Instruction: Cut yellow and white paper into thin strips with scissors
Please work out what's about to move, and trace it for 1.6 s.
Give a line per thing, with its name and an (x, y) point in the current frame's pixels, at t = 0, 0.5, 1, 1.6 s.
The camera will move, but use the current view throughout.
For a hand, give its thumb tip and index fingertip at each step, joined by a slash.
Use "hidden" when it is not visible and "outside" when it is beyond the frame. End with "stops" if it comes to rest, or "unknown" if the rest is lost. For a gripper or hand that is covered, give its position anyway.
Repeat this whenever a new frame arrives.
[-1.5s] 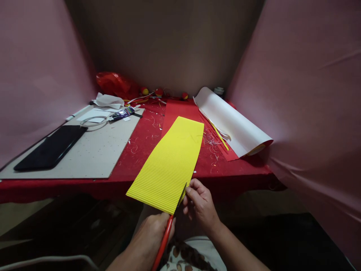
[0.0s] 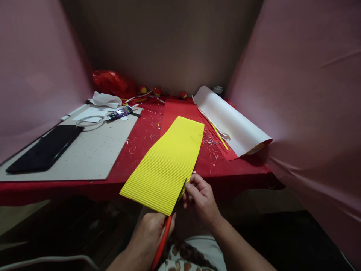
left hand: (170, 219)/(165, 233) (167, 223)/(164, 235) (171, 222)/(173, 226) (173, 217)/(174, 227)
right hand: (186, 183)/(186, 187) (191, 177)/(189, 181) (192, 181)/(189, 184) (190, 183)/(187, 185)

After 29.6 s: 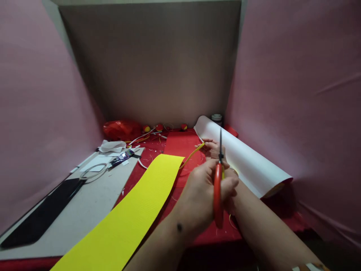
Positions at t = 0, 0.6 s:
red-handled scissors: (219, 173) (154, 166)
left hand: (239, 180)/(235, 177) (155, 172)/(154, 165)

